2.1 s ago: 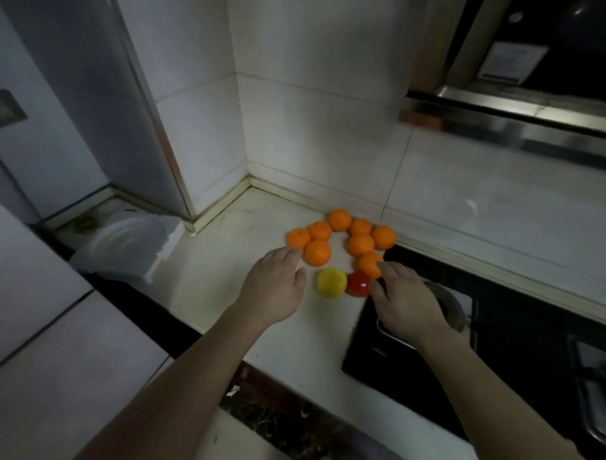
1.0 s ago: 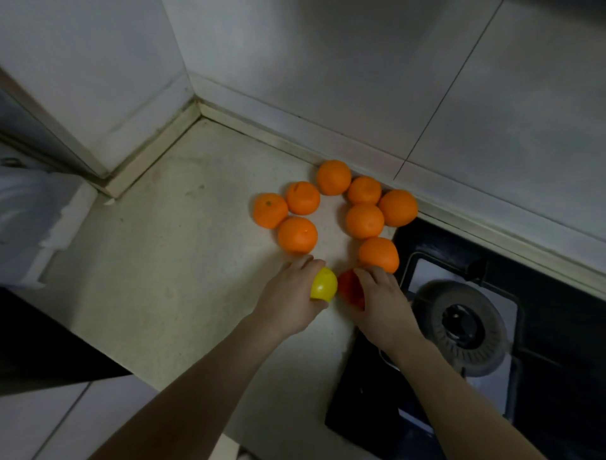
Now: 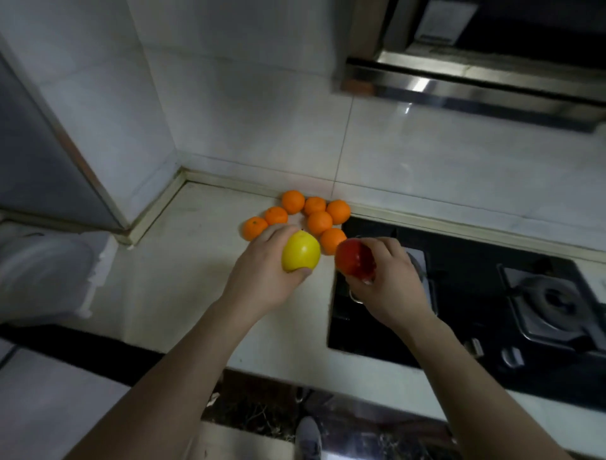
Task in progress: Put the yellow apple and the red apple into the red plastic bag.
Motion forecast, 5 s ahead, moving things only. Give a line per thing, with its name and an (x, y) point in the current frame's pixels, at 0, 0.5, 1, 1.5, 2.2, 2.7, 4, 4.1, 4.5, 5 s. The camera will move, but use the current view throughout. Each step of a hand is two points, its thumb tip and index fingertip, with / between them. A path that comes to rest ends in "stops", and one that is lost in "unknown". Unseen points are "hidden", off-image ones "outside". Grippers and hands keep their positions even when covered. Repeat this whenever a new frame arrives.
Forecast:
yellow apple: (300, 251) (405, 269) outside outside outside outside outside outside outside outside
red apple: (354, 258) (493, 296) outside outside outside outside outside outside outside outside
left hand: (310, 270)/(298, 225) (422, 304)/(415, 241) outside outside outside outside outside outside outside outside
right hand: (349, 278)/(359, 241) (476, 323)/(510, 271) outside outside outside outside outside outside outside outside

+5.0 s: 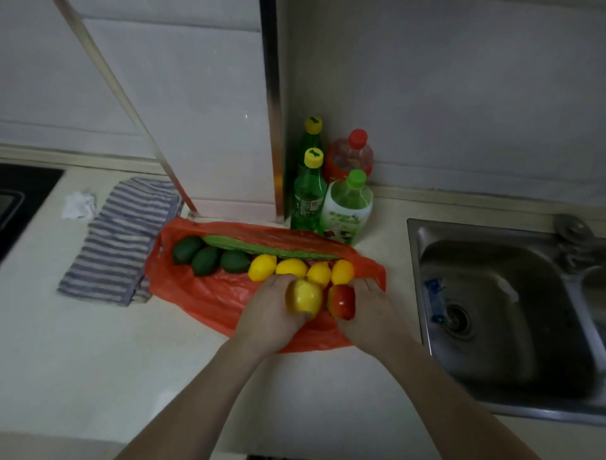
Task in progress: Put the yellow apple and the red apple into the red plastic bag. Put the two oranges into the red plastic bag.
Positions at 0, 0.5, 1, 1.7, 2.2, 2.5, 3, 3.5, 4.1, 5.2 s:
yellow apple: (304, 298) (323, 307) (323, 309) (317, 309) (311, 311) (311, 311) (311, 311) (311, 311) (311, 311) hidden
red apple: (343, 302) (354, 306) (354, 309) (355, 309) (351, 314) (351, 314) (351, 314) hidden hidden hidden
left hand: (311, 313)/(298, 279) (330, 322)/(320, 283) (327, 321)/(317, 280) (321, 317)/(318, 271) (294, 297)/(296, 255) (269, 299)/(277, 251) outside/(195, 359) unknown
right hand: (336, 311)/(346, 283) (355, 318)/(355, 291) (350, 317)/(348, 282) (354, 316)/(366, 284) (347, 321)/(368, 290) (359, 341)/(385, 292) outside/(415, 438) unknown

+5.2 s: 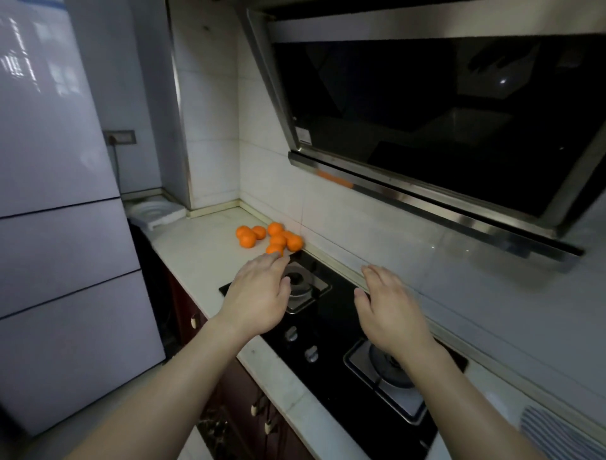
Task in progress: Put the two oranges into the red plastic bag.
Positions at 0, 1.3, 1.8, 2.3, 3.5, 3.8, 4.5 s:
orange: (247, 240) (247, 240) (247, 240) (247, 240) (248, 233) (239, 222) (204, 187)
orange: (275, 251) (275, 251) (275, 251) (275, 251) (271, 246) (259, 232) (224, 203)
left hand: (287, 277)/(287, 258) (203, 195)/(207, 187) (208, 187)/(214, 180) (226, 204)/(234, 200) (246, 235)/(255, 227) (236, 224)/(246, 215) (201, 193)/(211, 178)
right hand: (357, 287)/(363, 263) (240, 200)/(252, 197) (238, 193)/(248, 187) (247, 212)/(259, 211) (260, 241)/(271, 238) (246, 227)/(261, 221) (206, 197)/(227, 186)

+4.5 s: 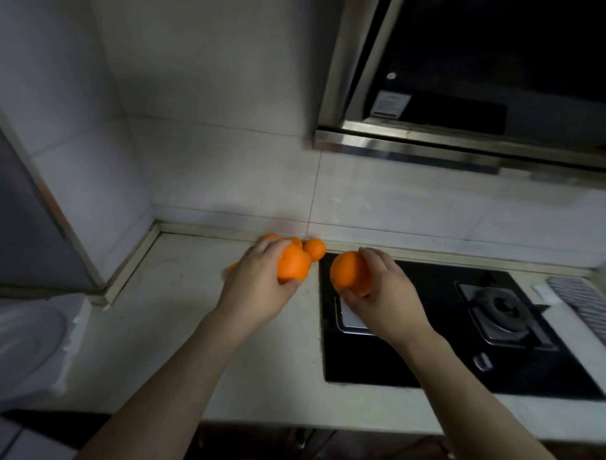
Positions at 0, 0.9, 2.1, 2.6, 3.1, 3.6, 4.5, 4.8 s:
orange: (292, 265) outside outside outside outside outside outside outside
orange: (350, 273) outside outside outside outside outside outside outside
left hand: (301, 280)/(292, 239) outside outside outside outside outside outside outside
right hand: (339, 286)/(360, 245) outside outside outside outside outside outside outside

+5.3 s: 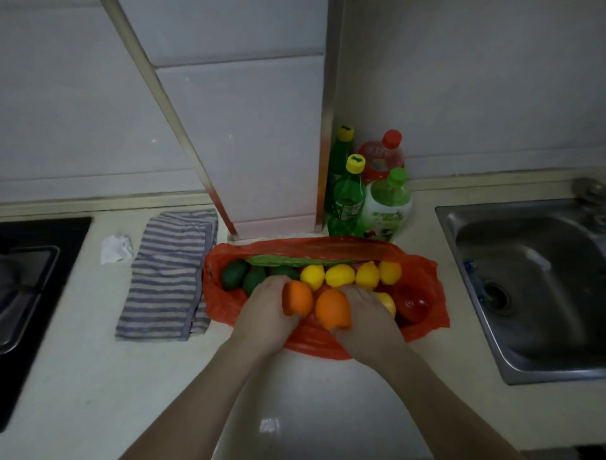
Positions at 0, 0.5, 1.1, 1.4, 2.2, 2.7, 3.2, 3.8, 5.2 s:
orange: (296, 299) (306, 309) (307, 309) (310, 309) (302, 315) (302, 315) (302, 315) hidden hidden
orange: (333, 309) (338, 315) (339, 317) (342, 318) (345, 321) (345, 321) (345, 321) hidden hidden
left hand: (305, 309)/(295, 282) (304, 318)/(313, 293) (304, 318)/(311, 285) (306, 319)/(316, 290) (307, 265)/(309, 229) (349, 406)/(357, 293) unknown
right hand: (330, 325)/(337, 284) (343, 329)/(332, 287) (344, 330)/(334, 286) (347, 329)/(340, 287) (397, 302)/(409, 258) unknown

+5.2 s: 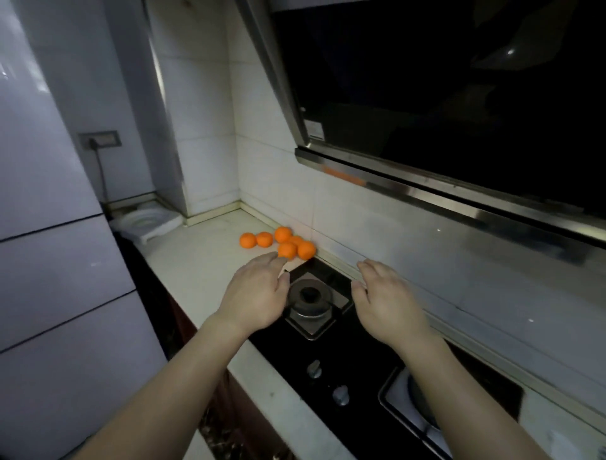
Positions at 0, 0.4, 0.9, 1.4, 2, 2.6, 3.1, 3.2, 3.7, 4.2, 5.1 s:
orange: (248, 240) (248, 240) (248, 240) (248, 240) (248, 240) (248, 240) (249, 238) (250, 239) (247, 233) (228, 220) (201, 218)
orange: (264, 239) (264, 239) (264, 239) (264, 239) (264, 239) (264, 239) (263, 237) (264, 239) (263, 236) (248, 227) (216, 233)
left hand: (285, 272)/(285, 258) (179, 240)/(184, 223) (180, 216)/(186, 204) (192, 187)/(198, 179) (201, 185)/(210, 180) (232, 209)/(238, 204) (248, 236)/(252, 229) (248, 237)/(253, 232) (245, 231)/(249, 225) (223, 221)/(231, 210) (190, 225)/(206, 205)
right hand: (355, 280)/(360, 265) (233, 244)/(243, 240) (221, 217)/(234, 218) (237, 195)/(249, 186) (230, 200)/(245, 198) (246, 214)/(259, 212) (255, 236)/(265, 226) (257, 237)/(266, 228) (256, 234)/(264, 225) (235, 227)/(248, 214) (193, 231)/(214, 213)

